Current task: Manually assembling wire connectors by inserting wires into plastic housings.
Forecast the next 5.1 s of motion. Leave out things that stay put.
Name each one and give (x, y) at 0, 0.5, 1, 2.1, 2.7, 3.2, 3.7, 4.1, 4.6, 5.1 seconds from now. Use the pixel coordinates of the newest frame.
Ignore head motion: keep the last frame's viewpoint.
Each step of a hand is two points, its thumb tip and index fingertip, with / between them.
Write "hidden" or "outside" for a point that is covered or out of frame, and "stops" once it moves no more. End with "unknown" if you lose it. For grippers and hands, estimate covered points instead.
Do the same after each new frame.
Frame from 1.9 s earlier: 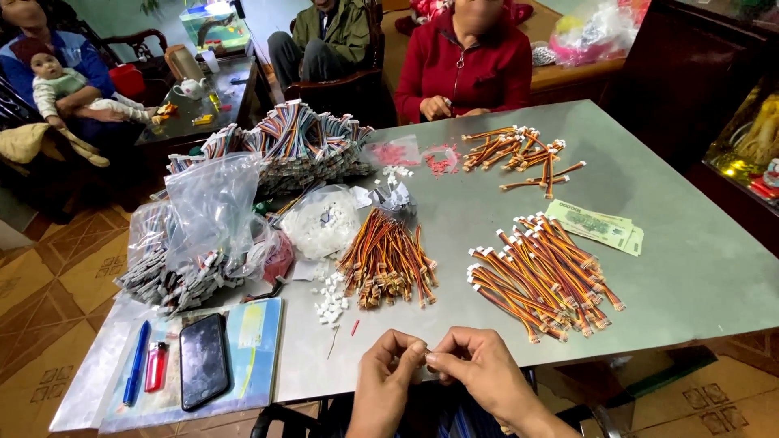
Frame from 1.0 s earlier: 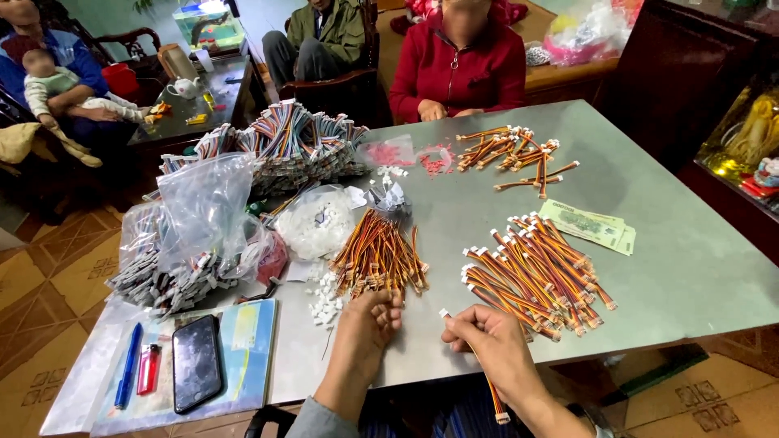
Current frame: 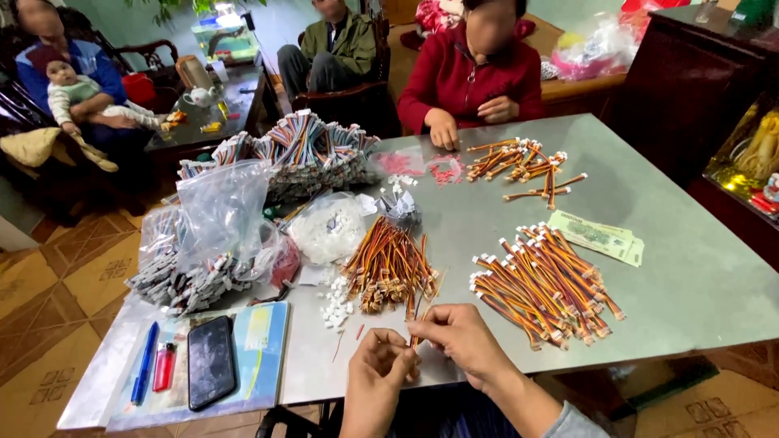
orange, red and black wire harness: (416, 321) (421, 326) (439, 325) (433, 405) (442, 426) (467, 409) (477, 396) (476, 394) (486, 400) (481, 410)
small white plastic connector housing: hidden hidden hidden hidden hidden hidden hidden hidden (367, 335) (417, 364)
left hand: (414, 349)/(404, 348) (420, 361)/(422, 367) (429, 372)/(427, 384) (430, 365)/(426, 363) (426, 378)/(421, 385) (412, 366)/(404, 358) (329, 341)/(311, 338) (341, 331)/(322, 331) (372, 344)/(371, 342) (411, 356)/(420, 355)
right hand: (407, 325)/(425, 340) (410, 353)/(415, 359) (426, 349)/(434, 355) (420, 371)/(441, 387) (428, 395)/(446, 402) (425, 374)/(430, 377) (435, 360)/(442, 371) (434, 361)/(440, 373) (435, 361)/(441, 371) (431, 369)/(430, 374)

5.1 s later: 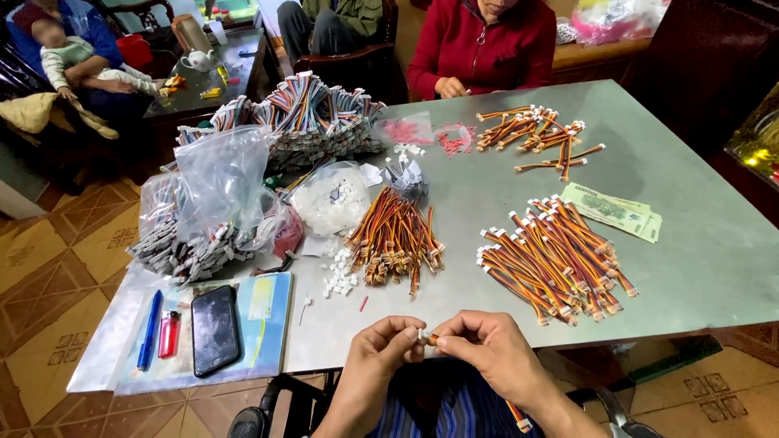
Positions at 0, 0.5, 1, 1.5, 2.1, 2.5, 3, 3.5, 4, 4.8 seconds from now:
orange, red and black wire harness: (487, 383) (488, 388) (490, 395) (488, 392) (480, 384) (474, 382) (474, 382) (464, 375) (481, 398) (478, 386)
left hand: (416, 328)/(425, 327) (420, 333)/(430, 334) (424, 344)/(432, 336) (423, 345)/(429, 339) (423, 341)/(433, 339) (423, 338)/(431, 336) (427, 338)/(432, 336) (427, 331)/(429, 342) stops

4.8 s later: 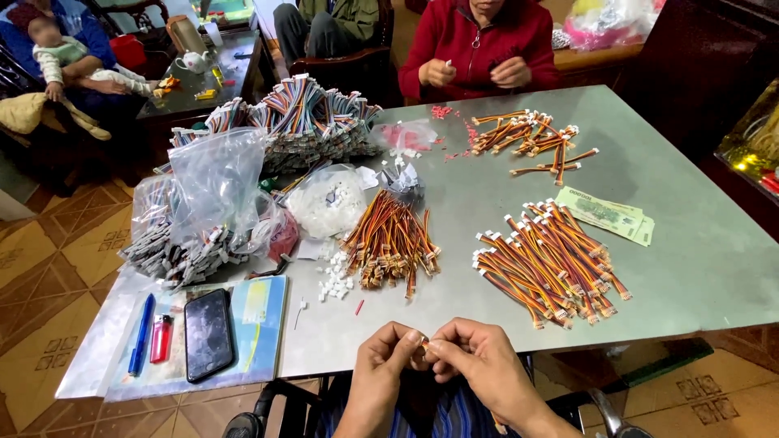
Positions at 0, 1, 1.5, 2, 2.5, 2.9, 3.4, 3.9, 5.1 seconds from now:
orange, red and black wire harness: (475, 389) (458, 358) (497, 354) (492, 340) (501, 287) stops
orange, red and black wire harness: hidden hidden hidden (402, 284) (393, 289) (399, 295) (433, 297) (438, 296) (446, 353)
small white plastic connector housing: (425, 341) (433, 330) (460, 296) (455, 289) (483, 258) stops
left hand: (419, 332)/(423, 348) (425, 321)/(428, 336) (399, 290)/(403, 283) (395, 300)/(404, 292) (381, 317)/(388, 306) (396, 317)/(385, 307) (426, 342)/(427, 351) (432, 343)/(434, 355) (436, 392)/(436, 405)
right hand: (428, 343)/(430, 354) (432, 336)/(440, 350) (458, 306)/(460, 321) (456, 300)/(461, 310) (428, 285)/(420, 271) (418, 298)/(416, 294) (423, 333)/(427, 341) (429, 336)/(434, 345) (443, 324)/(446, 331)

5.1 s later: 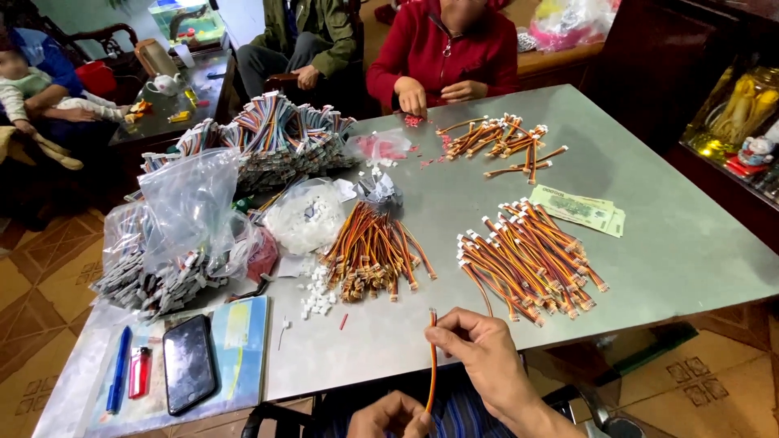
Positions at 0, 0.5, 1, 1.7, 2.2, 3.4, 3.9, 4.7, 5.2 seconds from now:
orange, red and black wire harness: (432, 363) (425, 408) (445, 413) (475, 357) (468, 366) (452, 377) (454, 380) stops
left hand: (424, 404)/(426, 417) (411, 355)/(410, 361) (411, 356)/(403, 370) (351, 336)/(331, 321) (305, 315)/(301, 314) (400, 344)/(414, 342) (401, 346)/(415, 347) (406, 356)/(415, 349) (405, 355)/(413, 351)
right hand: (427, 333)/(430, 340) (409, 370)/(425, 383) (414, 372)/(428, 382) (439, 335)/(442, 344) (430, 338)/(437, 351) (420, 356)/(419, 365) (419, 358)/(416, 367) (423, 360)/(431, 375) (419, 360)/(420, 370)

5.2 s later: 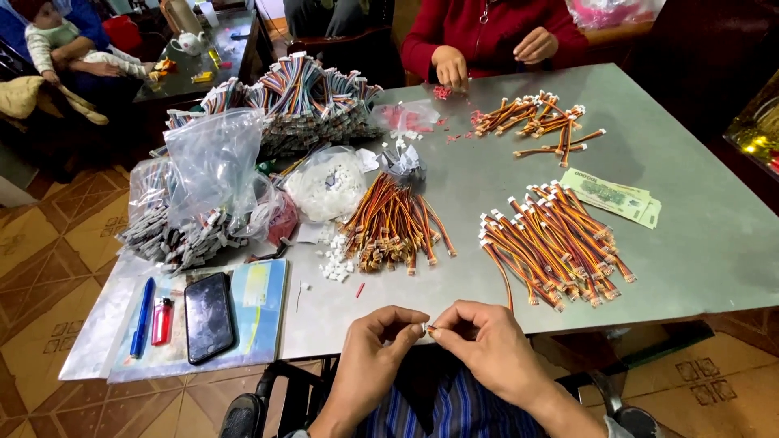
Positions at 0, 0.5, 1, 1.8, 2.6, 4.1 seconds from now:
orange, red and black wire harness: (463, 353) (458, 348) (459, 348) (458, 348) (450, 337) (500, 303)
small white plastic connector housing: (425, 327) (421, 325) (424, 324) (421, 326) (424, 317) (472, 263)
left hand: (419, 322)/(428, 320) (419, 321)/(426, 323) (421, 320)/(429, 321) (418, 319)/(429, 319) (417, 309)/(426, 327) (452, 267)/(444, 255)
right hand: (434, 329)/(433, 338) (432, 331)/(430, 337) (432, 329)/(431, 335) (430, 328)/(431, 337) (430, 319)/(429, 332) (475, 272)/(473, 281)

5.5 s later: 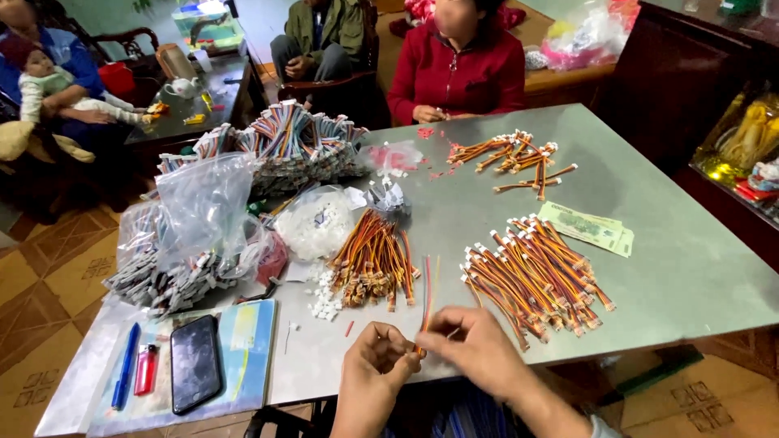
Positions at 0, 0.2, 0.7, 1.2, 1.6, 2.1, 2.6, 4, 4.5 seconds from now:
orange, red and black wire harness: (428, 304) (435, 311) (435, 318) (435, 377) (432, 425) (452, 393) (463, 382) (459, 390) (466, 402)
small white plastic connector housing: (295, 326) (295, 326) (295, 326) (295, 326) (295, 326) (295, 326) hidden (408, 361) (411, 366)
left hand: (416, 353)/(402, 349) (427, 369)/(411, 366) (426, 369)/(424, 379) (433, 423)/(429, 425) (417, 371)/(410, 378) (385, 365)/(380, 351) (292, 329)/(296, 329) (402, 349)/(413, 352) (406, 357)/(416, 357)
right hand: (424, 328)/(428, 336) (418, 341)/(433, 360) (417, 359)/(424, 366) (428, 349)/(436, 361) (413, 389)/(434, 396) (420, 368)/(426, 373) (428, 355)/(438, 366) (421, 370)/(425, 378) (424, 376)/(425, 385)

